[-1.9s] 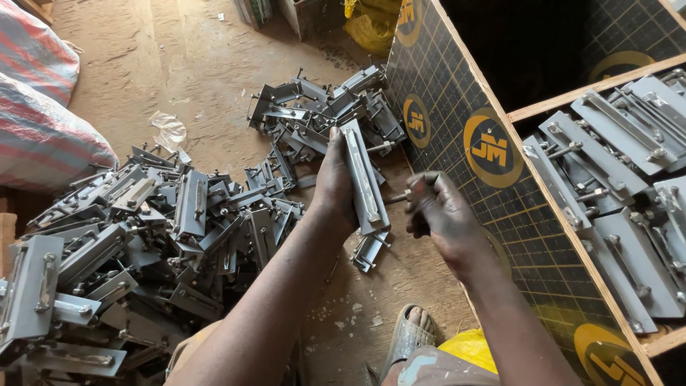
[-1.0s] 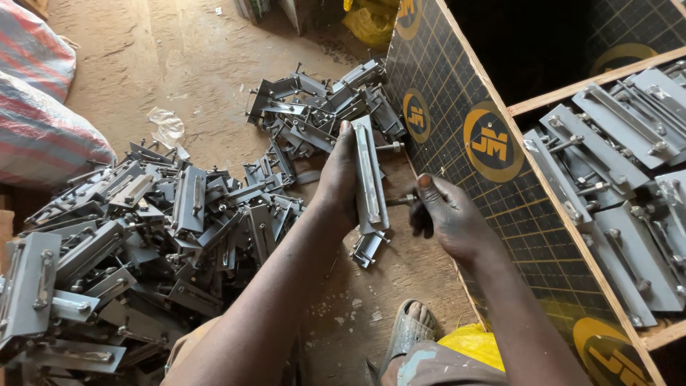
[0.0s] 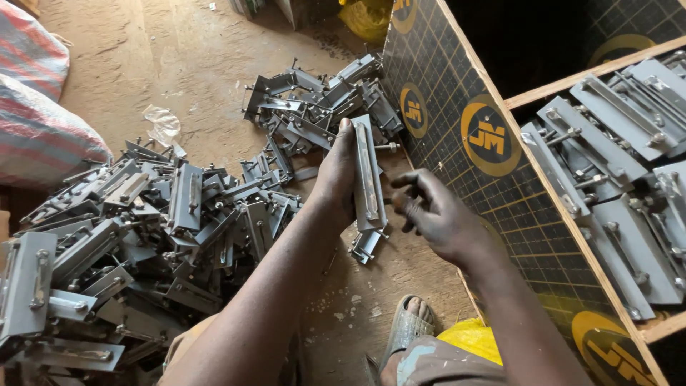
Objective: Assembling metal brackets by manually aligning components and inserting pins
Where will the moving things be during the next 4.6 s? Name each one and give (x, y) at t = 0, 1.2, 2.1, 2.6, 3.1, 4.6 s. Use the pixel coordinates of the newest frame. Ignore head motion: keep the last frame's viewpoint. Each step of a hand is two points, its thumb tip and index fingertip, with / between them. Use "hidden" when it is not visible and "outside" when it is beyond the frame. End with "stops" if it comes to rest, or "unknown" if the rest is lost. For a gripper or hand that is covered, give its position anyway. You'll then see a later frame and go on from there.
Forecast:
left hand: (349, 116)/(364, 157) (382, 123)/(373, 155) (364, 126)/(368, 150) (372, 129)/(375, 152) (331, 126)/(357, 145) (321, 127)/(349, 144)
right hand: (394, 193)/(396, 194) (409, 176)/(403, 208) (401, 184)/(399, 206) (387, 201)/(399, 200) (389, 185)/(389, 206) (389, 204)/(397, 181)

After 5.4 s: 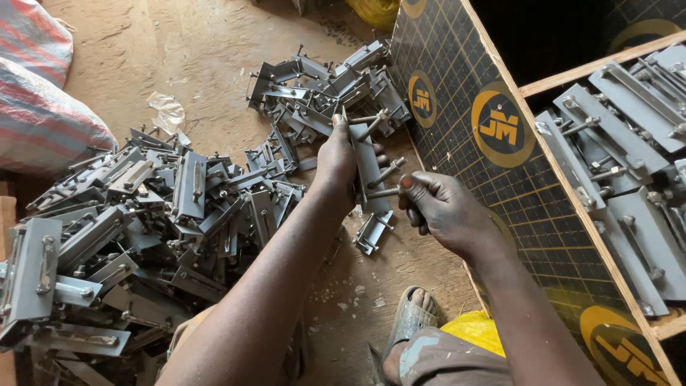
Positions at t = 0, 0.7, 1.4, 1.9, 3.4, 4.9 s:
grey metal angle bracket with bolts: (362, 161) (367, 165) (370, 166) (375, 168) (401, 174) (397, 174)
left hand: (335, 114)/(364, 133) (341, 117)/(365, 137) (346, 119)/(370, 139) (361, 117)/(382, 141) (412, 137)/(407, 160) (409, 134)/(403, 158)
right hand: (401, 177)/(400, 203) (386, 197)/(391, 197) (395, 185)/(397, 219) (411, 187)/(409, 200) (434, 161)/(431, 197) (424, 179)/(431, 174)

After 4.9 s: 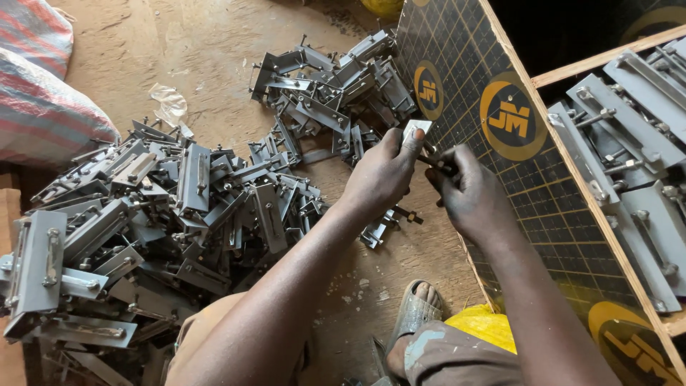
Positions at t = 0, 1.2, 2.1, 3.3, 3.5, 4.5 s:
left hand: (419, 126)/(411, 150) (422, 130)/(416, 155) (404, 117)/(414, 143) (434, 133)/(436, 146) (430, 128)/(433, 141) (424, 129)/(429, 154)
right hand: (433, 172)/(439, 167) (437, 169)/(438, 175) (468, 143)/(467, 137) (467, 152)/(456, 181) (462, 144)/(452, 161) (458, 141)/(444, 174)

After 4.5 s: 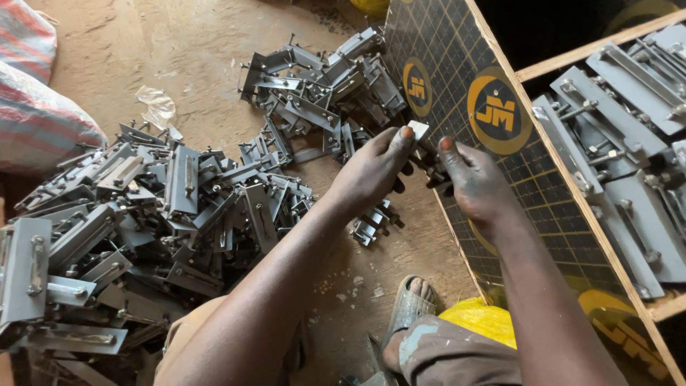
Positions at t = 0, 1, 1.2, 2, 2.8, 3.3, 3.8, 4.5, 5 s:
grey metal angle bracket with bolts: (402, 164) (405, 166) (403, 166) (400, 166) (355, 150) (362, 150) (356, 147) stops
left hand: (408, 124)/(415, 149) (418, 127)/(422, 148) (415, 126)/(421, 151) (411, 126)/(415, 155) (338, 102)/(358, 124) (344, 102)/(363, 120) (325, 98)/(354, 114) stops
right hand: (443, 135)/(431, 168) (442, 138)/(438, 153) (445, 136)/(436, 161) (445, 143)/(441, 159) (388, 177)/(402, 168) (397, 161)/(393, 186) (379, 188)/(383, 176) (380, 186)/(383, 181) (379, 183)/(379, 183)

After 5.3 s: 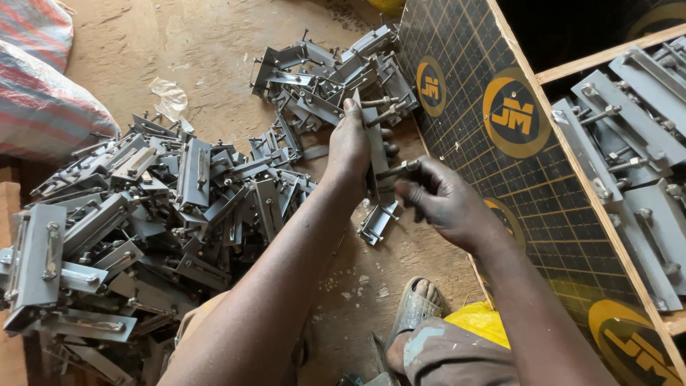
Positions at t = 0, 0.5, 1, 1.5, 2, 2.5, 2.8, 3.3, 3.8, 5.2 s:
grey metal angle bracket with bolts: (374, 148) (378, 151) (382, 150) (410, 160) (409, 161) (259, 133) (153, 181) (155, 190) stops
left hand: (345, 101)/(372, 117) (348, 104)/(376, 121) (378, 106)/(386, 127) (423, 122)/(417, 135) (425, 125)/(419, 139) (285, 132)/(268, 128) (198, 182)/(162, 163) (338, 167)/(325, 149) (352, 188)/(345, 191) (399, 188)/(382, 182)
right hand: (395, 186)/(399, 186) (403, 173)/(406, 198) (419, 155)/(418, 166) (428, 158)/(434, 167) (444, 144)/(434, 179) (406, 200)/(410, 198) (385, 196)/(387, 191) (401, 203)/(408, 199) (397, 208)/(401, 205) (421, 226)/(422, 232)

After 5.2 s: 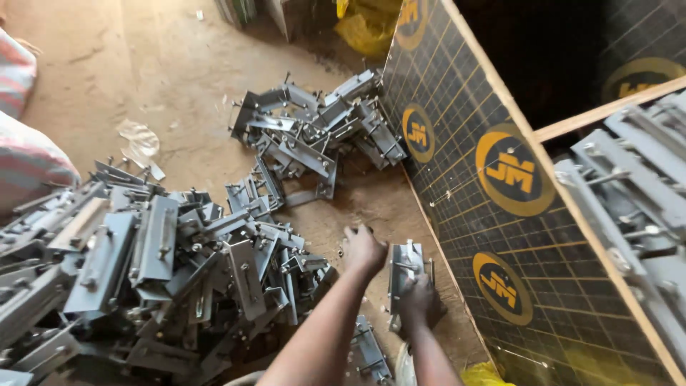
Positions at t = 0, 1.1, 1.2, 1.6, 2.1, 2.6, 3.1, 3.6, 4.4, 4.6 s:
grey metal angle bracket with bolts: (405, 281) (365, 185) (382, 190) (405, 206) (376, 208) (362, 214) (357, 216) (361, 216) (366, 220) (365, 222)
left hand: (387, 242)/(368, 234) (325, 137)/(389, 160) (356, 139)/(386, 167) (373, 165)/(411, 192) (319, 151)/(378, 173) (312, 160)/(366, 186) (302, 164)/(362, 186) (309, 164)/(367, 184) (321, 167)/(373, 191) (318, 168)/(373, 191)
right hand: (412, 278)/(413, 284) (395, 197)/(398, 185) (421, 197)/(408, 196) (412, 224)/(414, 242) (463, 193)/(433, 215) (420, 215)/(410, 237) (414, 233)/(407, 232) (431, 216)/(421, 222) (408, 240)/(406, 259) (408, 246)/(413, 225)

